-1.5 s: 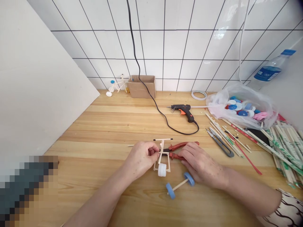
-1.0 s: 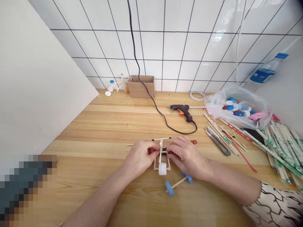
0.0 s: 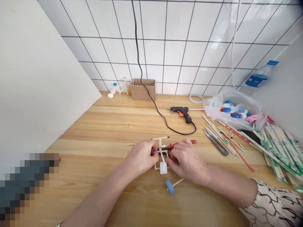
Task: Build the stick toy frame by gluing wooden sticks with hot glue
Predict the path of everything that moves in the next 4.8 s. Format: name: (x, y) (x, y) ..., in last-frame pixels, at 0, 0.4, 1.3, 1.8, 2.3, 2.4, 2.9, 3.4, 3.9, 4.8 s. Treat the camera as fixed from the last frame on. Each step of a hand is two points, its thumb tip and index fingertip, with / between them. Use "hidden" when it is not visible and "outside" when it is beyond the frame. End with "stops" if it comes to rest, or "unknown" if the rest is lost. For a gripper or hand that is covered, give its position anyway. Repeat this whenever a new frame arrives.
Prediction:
short wooden stick: (162, 151) (164, 152) (165, 154) (164, 155) (164, 153) (165, 152) (164, 152) (165, 152) (169, 150) hidden
long wooden stick: (132, 144) (132, 144) (132, 144) (132, 144) (132, 144) (132, 144) (132, 144) (132, 144) (136, 144) (142, 144)
left hand: (157, 154)/(157, 156) (161, 153)/(158, 155) (161, 161)/(158, 155) (160, 162)/(158, 155) (161, 158)/(158, 153) (162, 156)/(158, 153) (161, 153)/(161, 153) (159, 153)/(161, 155) (151, 146)/(151, 147) (136, 146)/(138, 150)
right hand: (169, 158)/(175, 163) (170, 157)/(172, 161) (170, 155)/(172, 160) (169, 156)/(171, 160) (169, 155)/(171, 160) (169, 155)/(172, 160) (170, 153)/(174, 160) (170, 155)/(174, 160) (172, 151)/(174, 156) (179, 144)/(180, 150)

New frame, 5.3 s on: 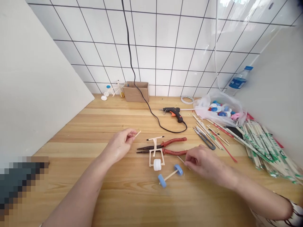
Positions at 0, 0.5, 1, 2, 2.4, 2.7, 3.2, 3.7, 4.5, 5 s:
long wooden stick: (136, 136) (140, 139) (143, 141) hidden hidden (192, 168) (185, 181) stops
long wooden stick: (183, 161) (184, 163) (191, 169) (197, 172) stops
left hand: (136, 137)/(138, 136) (145, 136)/(144, 134) (147, 138)/(146, 135) (195, 184)/(201, 179) (190, 179)/(195, 180) (191, 185)/(196, 183) (177, 180)/(184, 180) (173, 174)/(180, 173) (146, 139)/(148, 140) (150, 144)/(153, 141)
right hand: (187, 159)/(190, 165) (190, 165)/(192, 172) (205, 174)/(208, 182) (214, 137)/(215, 140) (211, 131)/(210, 133) (214, 125)/(213, 128) (205, 131)/(202, 132) (204, 127)/(204, 130) (156, 145)/(161, 147) (152, 146)/(157, 148)

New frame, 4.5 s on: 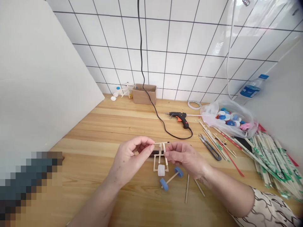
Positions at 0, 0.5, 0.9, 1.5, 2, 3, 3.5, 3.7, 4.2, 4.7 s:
wooden stick toy frame with white wheel: (160, 159) (160, 159) (160, 159) (160, 159) (161, 158) (159, 159) (160, 158) (162, 157) (169, 156) (161, 158)
short wooden stick: (165, 153) (160, 153) (159, 153) (159, 153) (159, 152) (161, 153) (158, 152) (157, 151) (161, 152) (146, 148)
left hand: (153, 147)/(155, 147) (157, 152)/(159, 149) (157, 156)/(160, 145) (158, 163)/(162, 142) (156, 163)/(161, 144) (161, 163)/(163, 145) (158, 162)/(160, 142) (158, 161)/(157, 140) (161, 163)/(161, 139) (148, 154)/(146, 145)
right hand: (162, 154)/(167, 156) (158, 154)/(163, 156) (157, 152)/(163, 155) (157, 151)/(162, 155) (167, 155)/(165, 149) (164, 160)/(160, 150) (168, 159)/(161, 148) (169, 154)/(164, 146) (169, 150)/(167, 152) (164, 150)/(160, 150)

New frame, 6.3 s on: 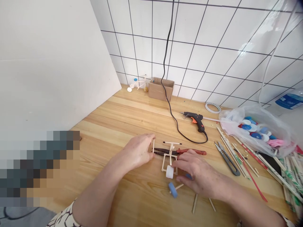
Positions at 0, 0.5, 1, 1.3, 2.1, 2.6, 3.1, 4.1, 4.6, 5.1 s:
wooden stick toy frame with white wheel: (170, 158) (170, 158) (170, 152) (170, 151) (171, 142) (169, 139) (166, 137) (164, 138) (164, 137) (157, 134)
short wooden stick: (153, 146) (154, 145) (153, 142) (153, 142) (147, 133) (147, 131) (145, 126) (147, 127) stops
left hand: (152, 153)/(155, 140) (152, 153)/(155, 139) (153, 150)/(155, 139) (154, 149)/(155, 138) (150, 142)/(148, 130) (152, 138)/(149, 126) (151, 134)/(147, 123) (151, 135)/(148, 123) stops
right hand: (179, 177)/(170, 171) (176, 174)/(172, 173) (177, 167)/(176, 169) (178, 165)/(178, 169) (178, 154)/(172, 154) (179, 147)/(174, 146) (180, 140)/(175, 141) (175, 134)/(170, 135) (171, 132)/(168, 135) (161, 127)/(159, 131)

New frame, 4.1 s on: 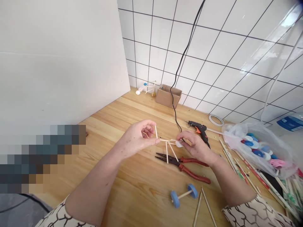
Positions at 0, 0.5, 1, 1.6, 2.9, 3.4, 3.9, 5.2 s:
wooden stick toy frame with white wheel: (169, 144) (169, 144) (163, 140) stops
short wooden stick: (156, 132) (157, 132) (158, 132) (163, 136) (185, 168) (183, 175) (184, 174) (180, 171)
red-handled pliers: (180, 164) (180, 164) (180, 164) (182, 163) (230, 189) (242, 198) (247, 191) (247, 191)
left hand: (161, 140)/(158, 128) (162, 141)/(158, 128) (162, 141)/(158, 127) (166, 145)/(163, 129) (180, 175)/(187, 157) (178, 184)/(183, 174) (178, 183)/(186, 168) (175, 179)/(184, 166)
right hand: (181, 142)/(176, 142) (177, 140)/(173, 142) (168, 133)/(165, 137) (185, 164)/(183, 153) (237, 195)/(235, 190) (246, 209)/(245, 203) (193, 167)/(191, 165) (204, 182)/(199, 180)

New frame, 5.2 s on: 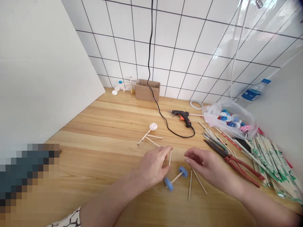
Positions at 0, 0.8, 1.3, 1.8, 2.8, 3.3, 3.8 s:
short wooden stick: (170, 158) (165, 151) (169, 152) (163, 148) stops
left hand: (166, 167)/(172, 153) (155, 154)/(159, 150) (153, 154)/(157, 153) (152, 156)/(158, 153) (151, 157)/(155, 159) (150, 157)/(153, 162) (149, 157)/(153, 162)
right hand: (191, 161)/(188, 160) (168, 144)/(168, 148) (173, 151)/(170, 150) (165, 146)/(163, 144) (163, 150)/(163, 140) (166, 146)/(163, 146) (161, 150)/(161, 148)

